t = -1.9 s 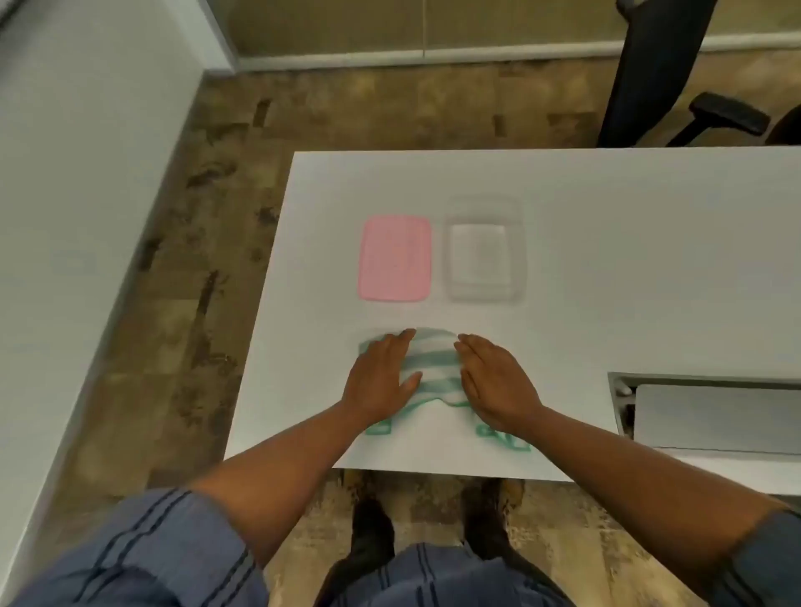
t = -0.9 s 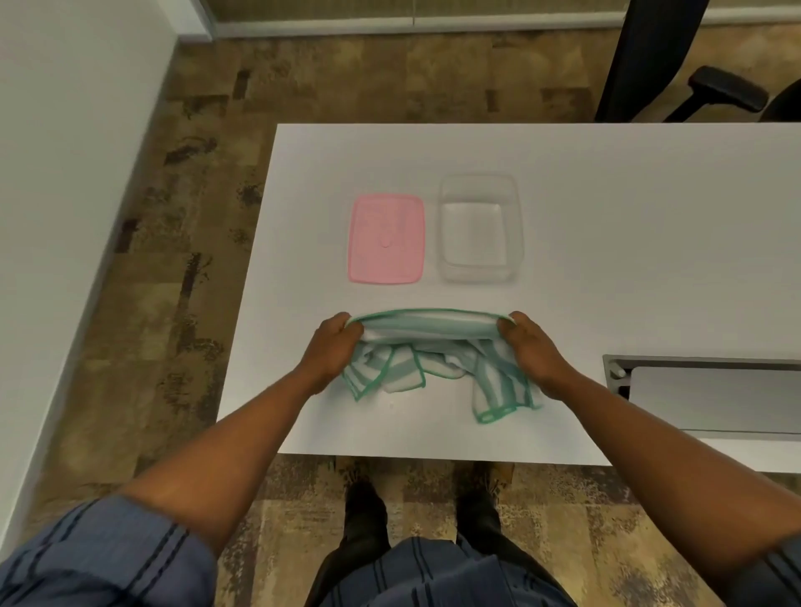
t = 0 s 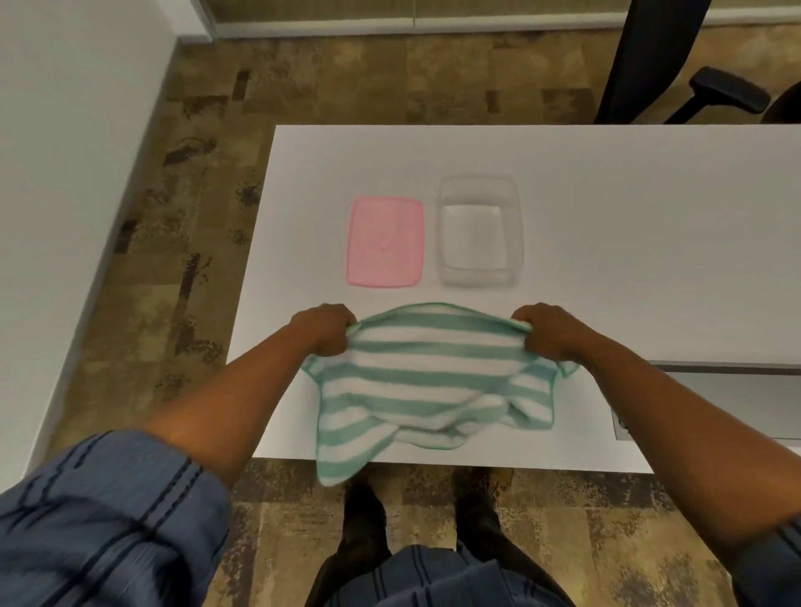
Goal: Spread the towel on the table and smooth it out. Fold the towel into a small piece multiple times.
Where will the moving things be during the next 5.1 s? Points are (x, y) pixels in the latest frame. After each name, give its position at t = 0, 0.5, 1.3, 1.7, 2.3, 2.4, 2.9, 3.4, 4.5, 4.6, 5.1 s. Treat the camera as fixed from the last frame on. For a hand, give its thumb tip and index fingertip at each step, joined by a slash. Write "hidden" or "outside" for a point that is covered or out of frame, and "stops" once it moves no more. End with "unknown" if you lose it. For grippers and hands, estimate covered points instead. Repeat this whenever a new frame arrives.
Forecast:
green and white striped towel: (432, 375) (432, 363) (433, 367) (432, 371) (433, 373) (433, 373) (433, 373) (428, 374) (431, 374) (431, 373) (433, 341)
left hand: (335, 345)/(349, 339) (373, 394)/(365, 378) (381, 401)/(370, 356) (388, 435)/(376, 383) (359, 447)/(347, 387) (352, 432)/(347, 385) (380, 427)/(370, 373) (389, 440)/(367, 372) (313, 311)/(328, 293) (312, 308)/(323, 303) (296, 298)/(306, 295)
right hand: (533, 347)/(513, 338) (528, 374)/(543, 363) (538, 374)/(547, 397) (502, 413)/(515, 375) (482, 447)/(504, 372) (483, 447)/(504, 371) (487, 406)/(506, 363) (485, 411)/(508, 370) (545, 311)/(530, 294) (548, 311)/(532, 306) (569, 300)/(558, 292)

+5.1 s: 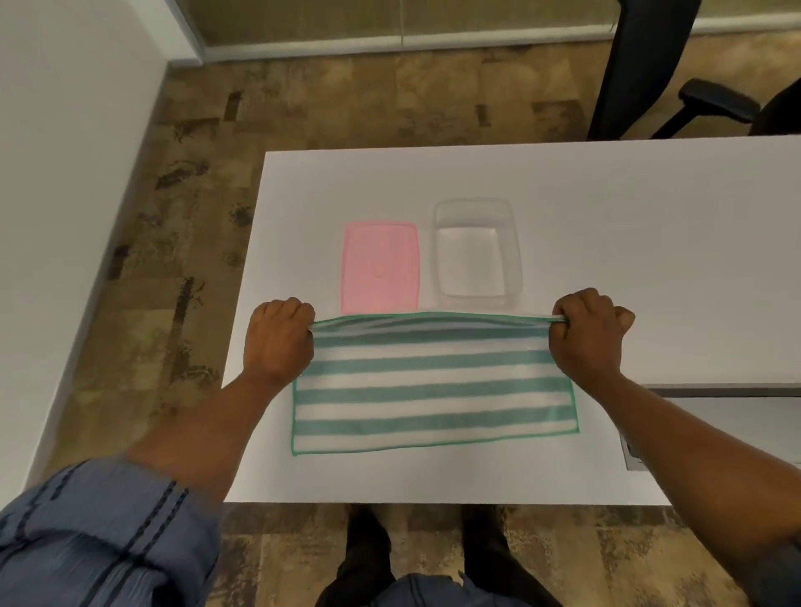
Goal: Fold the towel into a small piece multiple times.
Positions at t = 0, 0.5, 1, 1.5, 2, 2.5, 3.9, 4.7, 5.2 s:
green and white striped towel: (433, 375) (433, 402) (434, 400) (434, 400) (435, 399) (431, 398) (433, 402) (487, 400) (504, 397)
left hand: (289, 335)/(299, 331) (297, 451)/(311, 433) (306, 458)/(318, 445) (389, 406)/(385, 390) (439, 410)/(423, 362) (363, 414)/(345, 371) (389, 333)/(391, 350) (460, 339)/(438, 356) (478, 342)/(453, 348)
right hand: (572, 328)/(561, 320) (576, 426)/(564, 417) (572, 432)/(559, 426) (511, 395)/(514, 371) (464, 393)/(473, 353) (509, 387)/(530, 353) (432, 350)/(401, 369) (520, 386)/(512, 381) (558, 367)/(549, 383)

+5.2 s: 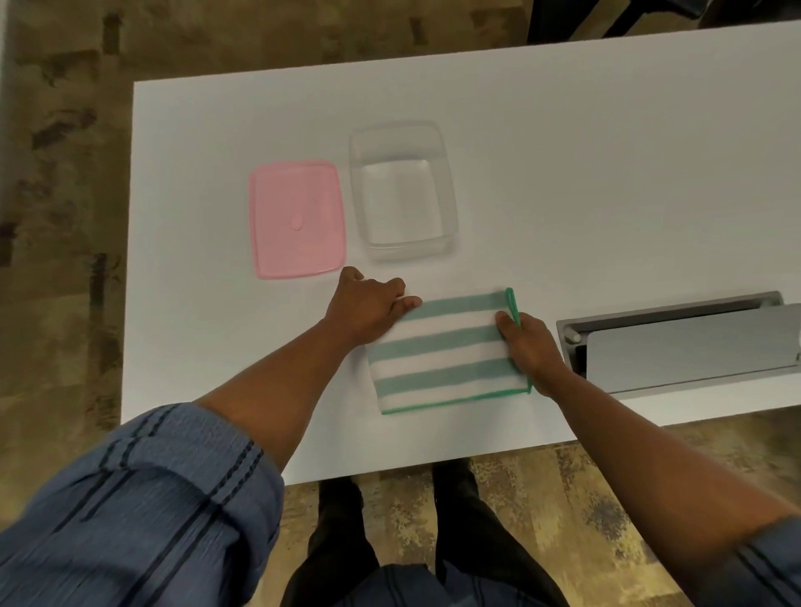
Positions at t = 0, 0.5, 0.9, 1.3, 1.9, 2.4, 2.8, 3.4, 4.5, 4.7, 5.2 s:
green and white striped towel: (447, 350) (448, 351) (441, 350) (435, 350) (363, 354) (372, 354) (398, 346) (426, 345) (416, 347) stops
left hand: (414, 295)/(388, 304) (425, 315)/(411, 303) (439, 362)/(424, 315) (433, 370)/(420, 318) (329, 338)/(284, 311) (334, 340)/(319, 329) (353, 321)/(364, 299) (432, 350)/(422, 301) (423, 365)/(415, 303) (424, 364)/(415, 303) (404, 329)/(364, 295)
right hand: (502, 311)/(494, 328) (515, 323)/(527, 301) (456, 338)/(466, 300) (448, 345)/(460, 302) (364, 331)/(376, 298) (349, 326)/(350, 335) (404, 330)/(389, 323) (445, 321)/(459, 296) (411, 345)/(428, 302) (412, 345)/(429, 302) (439, 321)/(469, 293)

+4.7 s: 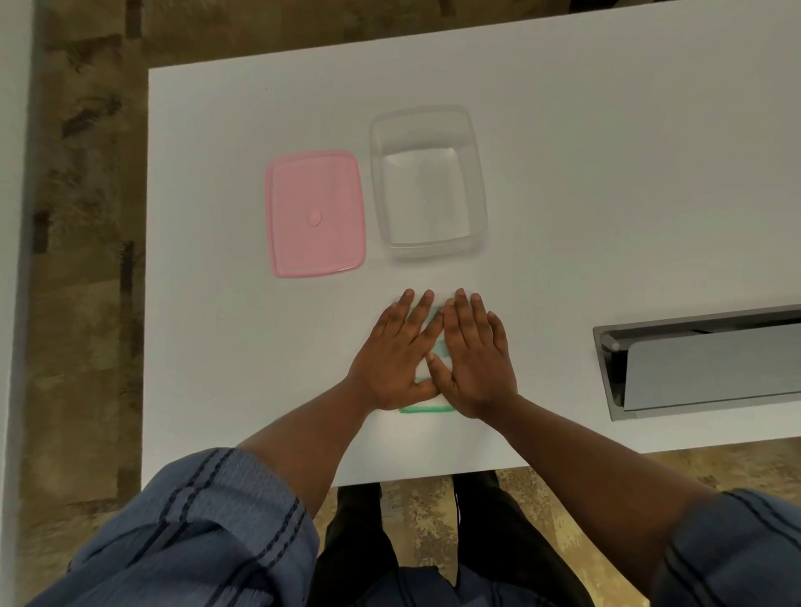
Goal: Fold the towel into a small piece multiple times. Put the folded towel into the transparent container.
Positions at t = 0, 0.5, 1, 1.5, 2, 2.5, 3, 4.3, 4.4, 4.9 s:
green and white striped towel: (439, 353) (440, 353) (443, 361) (441, 269) (431, 168) (430, 177) (429, 189) stops
pink plastic lid: (315, 214) (315, 214) (315, 214) (315, 214) (315, 214) (315, 214) (315, 214) (315, 209) (315, 210) (302, 189)
left hand: (447, 372)/(439, 306) (426, 335)/(384, 297) (434, 338)/(423, 330) (424, 262)/(419, 232) (414, 140)/(385, 93) (418, 174)/(386, 119) (441, 218)/(437, 166) (370, 221)/(350, 220) (370, 224)/(351, 223) (351, 198)/(335, 203)
right hand: (434, 351)/(453, 304) (464, 327)/(497, 296) (449, 340)/(460, 330) (469, 261)/(466, 240) (454, 135)/(464, 125) (441, 183)/(472, 135) (427, 220)/(443, 167) (475, 203)/(480, 165) (475, 203)/(476, 163) (475, 205)/(470, 168)

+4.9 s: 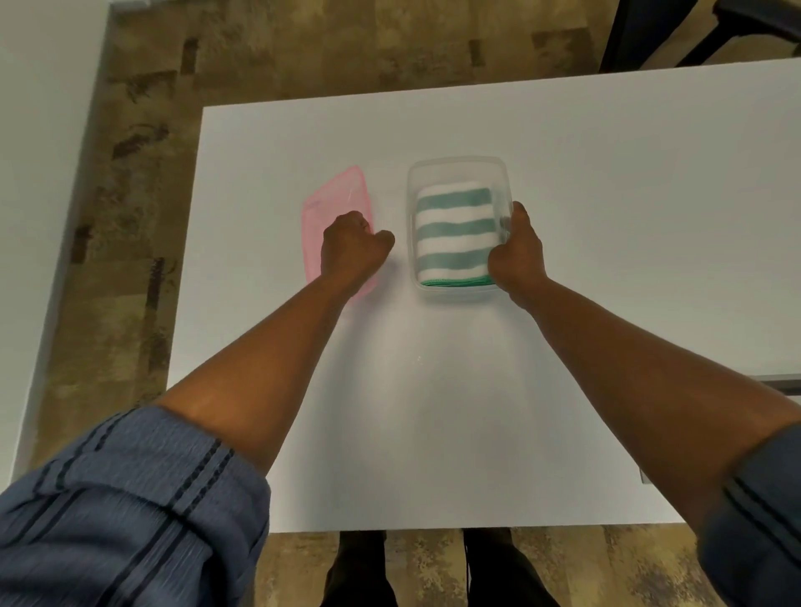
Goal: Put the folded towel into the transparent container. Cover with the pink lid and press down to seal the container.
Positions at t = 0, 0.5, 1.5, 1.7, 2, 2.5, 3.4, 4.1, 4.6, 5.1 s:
pink plastic lid: (337, 225) (372, 162) (454, 201) (457, 213) (460, 220) (458, 220) (458, 224) stops
left hand: (384, 237)/(369, 241) (396, 151)/(372, 161) (399, 196)/(391, 178) (404, 211)/(391, 196) (409, 216)/(398, 200) (410, 217)/(397, 202) (414, 224)/(398, 196) (437, 198)/(423, 163) (447, 196)/(440, 162) (452, 198)/(450, 171)
right hand: (505, 250)/(501, 214) (501, 250)/(494, 218) (508, 190)/(510, 177) (508, 198)/(514, 184) (509, 217)/(505, 206) (507, 210)/(504, 199) (503, 218)/(518, 197) (471, 196)/(492, 164) (470, 189)/(489, 158) (470, 191)/(479, 160)

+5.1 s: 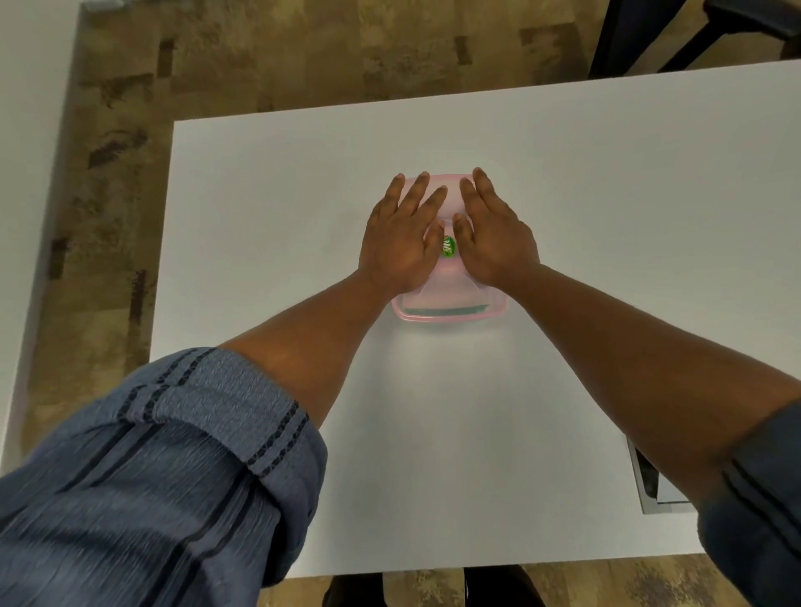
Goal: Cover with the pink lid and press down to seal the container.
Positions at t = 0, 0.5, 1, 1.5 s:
pink plastic lid: (448, 248) (446, 248) (447, 249) (432, 242)
transparent plastic container: (448, 259) (448, 259) (447, 260) (433, 251)
left hand: (439, 221)/(436, 192) (410, 223)/(389, 194) (387, 237)/(398, 228) (382, 237)/(388, 232)
right hand: (458, 214)/(466, 179) (478, 238)/(500, 209) (496, 238)/(481, 226) (477, 234)/(467, 223)

